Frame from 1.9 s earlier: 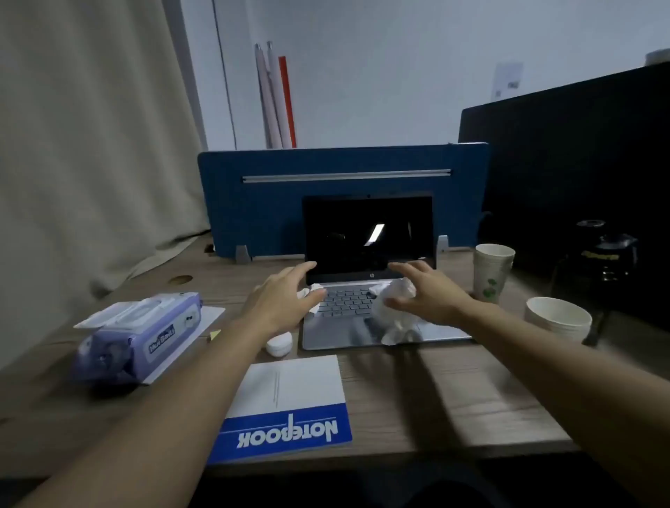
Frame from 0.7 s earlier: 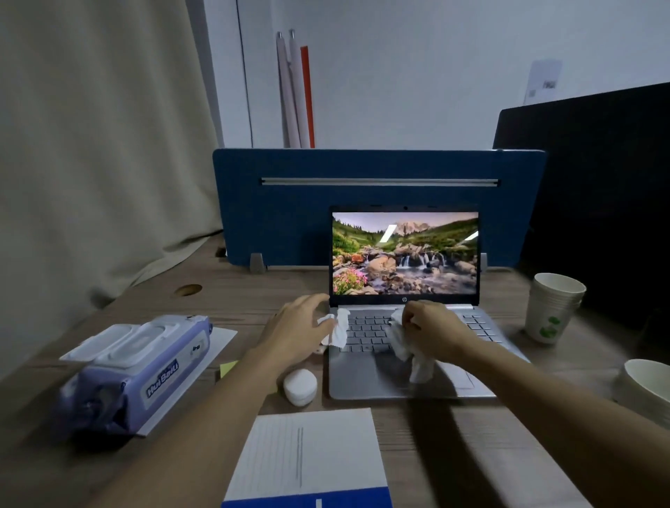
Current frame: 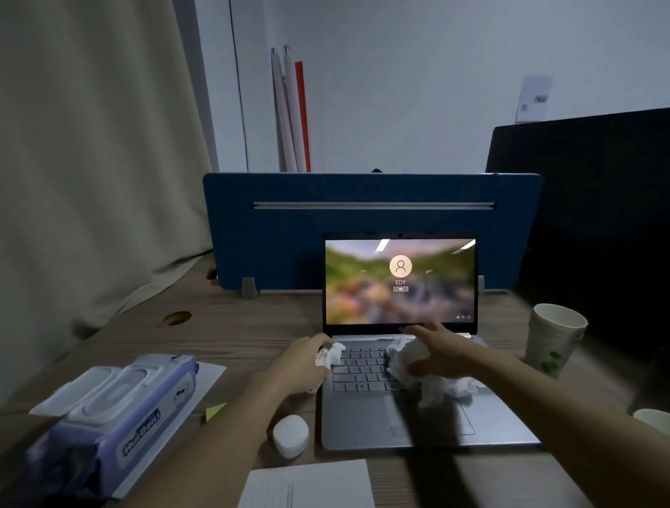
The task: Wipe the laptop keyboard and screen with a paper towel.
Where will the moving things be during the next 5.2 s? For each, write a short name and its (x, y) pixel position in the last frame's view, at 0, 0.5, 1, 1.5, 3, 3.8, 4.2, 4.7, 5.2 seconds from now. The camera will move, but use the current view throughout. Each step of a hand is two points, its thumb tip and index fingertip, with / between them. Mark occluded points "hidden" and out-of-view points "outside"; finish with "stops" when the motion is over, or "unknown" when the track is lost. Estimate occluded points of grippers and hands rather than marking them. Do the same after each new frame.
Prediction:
crumpled white paper towel: (421, 372) (421, 383) (362, 346) (362, 349) (253, 355) (258, 354) (314, 363) (400, 469) outside
left hand: (327, 370)/(334, 344) (316, 350)/(334, 331) (329, 338)/(347, 317) (368, 357)/(354, 320) (239, 347)/(228, 314) (263, 363)/(248, 329) (311, 367)/(305, 332) (386, 436)/(372, 395) outside
right hand: (408, 371)/(404, 328) (415, 364)/(405, 361) (396, 329)/(379, 330) (360, 337)/(367, 331) (305, 378)/(305, 366) (340, 373)/(332, 363) (422, 382)/(415, 370) (429, 441)/(421, 376) outside

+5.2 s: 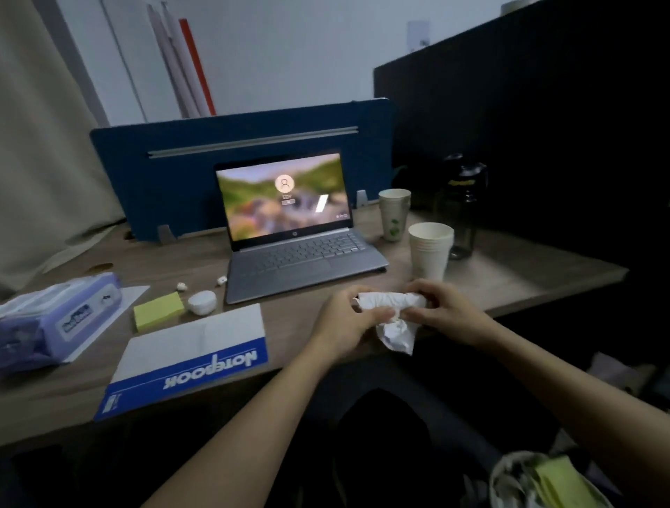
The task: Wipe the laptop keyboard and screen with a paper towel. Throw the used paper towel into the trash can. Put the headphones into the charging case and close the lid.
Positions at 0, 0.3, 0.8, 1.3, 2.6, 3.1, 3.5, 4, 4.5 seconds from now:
crumpled white paper towel: (393, 316) (504, 354) (543, 470) outside outside outside hidden hidden hidden
white earbud charging case: (202, 303) (202, 303) (202, 303) (202, 303) (202, 303) (202, 303) (202, 302) (201, 302) (206, 274)
left hand: (391, 314)/(381, 301) (495, 348)/(475, 331) (537, 471)/(530, 455) (498, 447)/(498, 434) (447, 401)/(450, 386) (392, 331)/(397, 316) (237, 279)/(238, 266) (168, 275)/(169, 264) (179, 265)/(182, 259)
right hand: (401, 313)/(396, 298) (505, 350)/(497, 336) (550, 479)/(553, 471) outside (484, 417)/(489, 402) (427, 330)/(434, 326) (314, 294)/(321, 286) (204, 297)/(203, 279) (202, 280)/(204, 267)

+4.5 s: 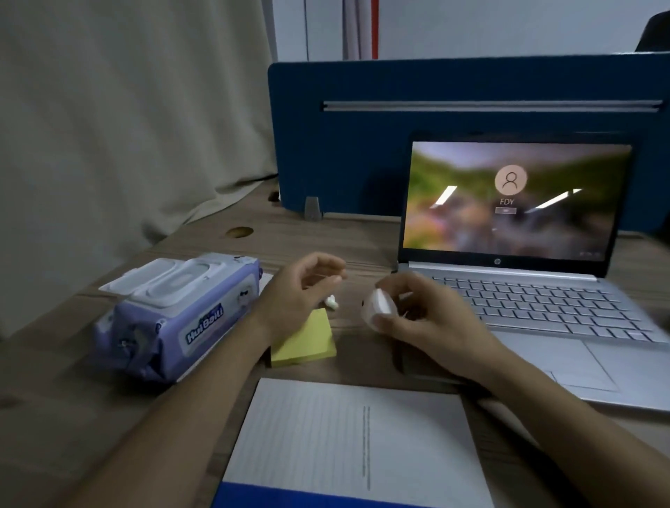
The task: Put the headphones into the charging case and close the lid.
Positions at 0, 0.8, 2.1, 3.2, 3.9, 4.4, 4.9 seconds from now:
white earbud charging case: (379, 309) (392, 304) (385, 328) (388, 310) stops
white earbud: (331, 303) hidden (333, 303) (376, 324) (371, 305) stops
left hand: (338, 276)/(344, 267) (382, 325)/(380, 290) (329, 296)/(332, 280) (368, 321)/(370, 309) (374, 303)/(376, 283) (332, 274)/(328, 280) (378, 307)/(385, 287)
right hand: (374, 320)/(378, 296) (385, 318)/(389, 293) (383, 294)/(388, 297) (444, 282)/(437, 282) stops

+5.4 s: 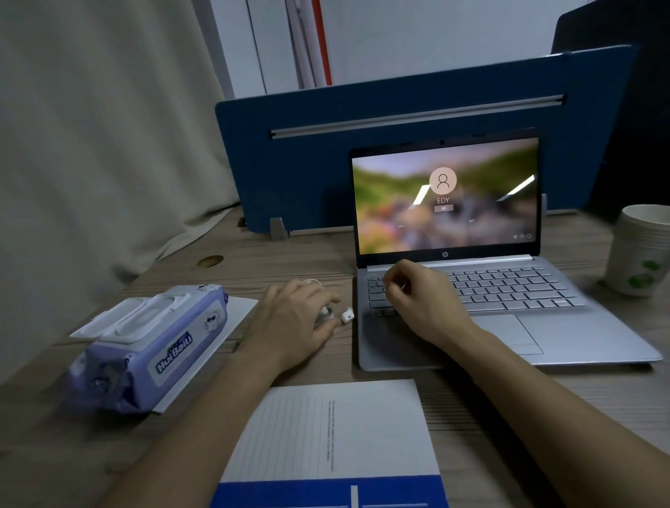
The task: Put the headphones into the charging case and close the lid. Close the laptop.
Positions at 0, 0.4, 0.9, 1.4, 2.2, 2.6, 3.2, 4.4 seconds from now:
white earbud charging case: (323, 312) (323, 312) (323, 312) (323, 312) (323, 312) (309, 312) (311, 318) (330, 272)
white earbud: (347, 315) (347, 315) (302, 284) (308, 313) hidden hidden hidden hidden
left hand: (337, 316)/(339, 297) (353, 316)/(357, 303) (304, 287)/(313, 279) (299, 307)/(311, 307) (321, 303)/(321, 265) (324, 303)/(326, 276) (314, 300)/(322, 289) (350, 301)/(341, 258)
right hand: (391, 283)/(386, 282) (391, 282)/(386, 281) (388, 283)/(383, 281) (385, 289)/(380, 284) (383, 291)/(376, 284) (383, 291)/(376, 283) (399, 279)/(393, 274) (429, 178)/(433, 137)

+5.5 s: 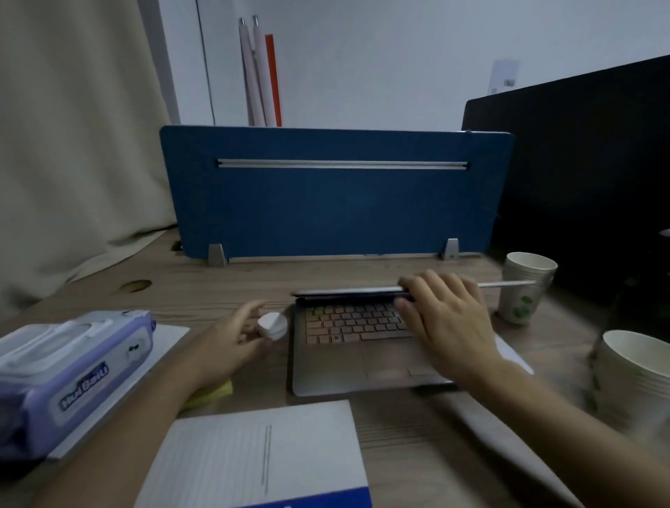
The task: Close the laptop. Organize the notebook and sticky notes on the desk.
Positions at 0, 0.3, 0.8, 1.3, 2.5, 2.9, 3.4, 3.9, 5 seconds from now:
silver HP laptop: (393, 330) (401, 332) (399, 336) (396, 333) (367, 278) stops
purple wet wipes pack: (71, 377) (71, 377) (71, 377) (71, 377) (71, 377) (71, 377) (71, 377) (71, 377) (94, 366)
left hand: (276, 339)/(266, 295) (268, 345)/(265, 304) (268, 343)/(265, 305) (268, 343)/(267, 308) (279, 331)/(275, 298) (270, 332)/(267, 300) (246, 342)/(250, 316) (222, 354)/(224, 329) (32, 367)/(20, 342)
right hand: (399, 296)/(403, 287) (406, 360)/(392, 331) (399, 391)/(388, 342) (395, 380)/(388, 342) (359, 300)/(360, 283) (358, 308)/(357, 293) (317, 351)/(317, 335) (294, 408)/(290, 376) (173, 371)/(178, 368)

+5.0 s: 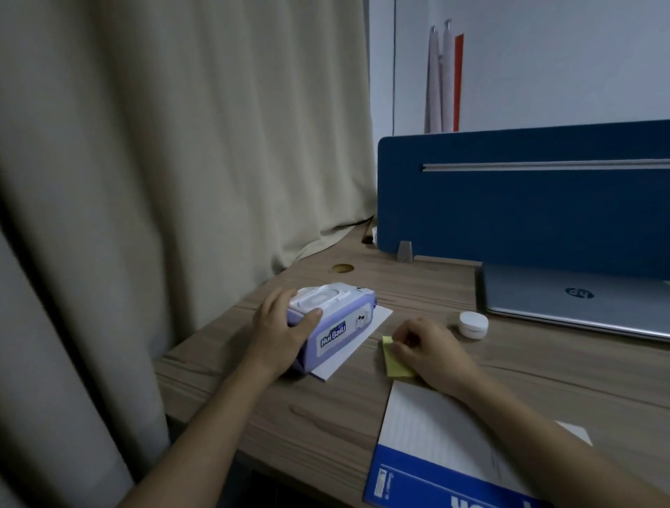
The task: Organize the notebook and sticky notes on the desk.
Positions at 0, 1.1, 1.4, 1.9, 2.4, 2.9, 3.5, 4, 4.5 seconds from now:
purple wet wipes pack: (330, 323) (337, 316) (315, 309) (271, 297) (275, 292) (296, 293) (337, 295) (352, 296) (342, 309)
blue and white notebook: (354, 340) (354, 340) (354, 340) (354, 340) (354, 340) (342, 332) (388, 326) (409, 326) (409, 326)
yellow sticky note pad: (397, 358) (397, 358) (397, 358) (397, 358) (397, 358) (402, 355) (446, 345) (478, 351) (486, 361)
left hand: (317, 313)/(299, 294) (339, 334)/(325, 290) (314, 307)/(289, 280) (271, 303)/(249, 278) (278, 298)/(254, 272) (294, 309)/(274, 277) (344, 320)/(318, 276) (358, 322)/(341, 276) (403, 378)/(403, 354)
right hand: (392, 343)/(393, 342) (399, 346)/(397, 338) (398, 347)/(397, 338) (399, 348)/(397, 338) (401, 352)/(398, 340) (392, 368)/(397, 340) (436, 360)/(448, 337) (483, 356)/(483, 339) (521, 431)/(526, 411)

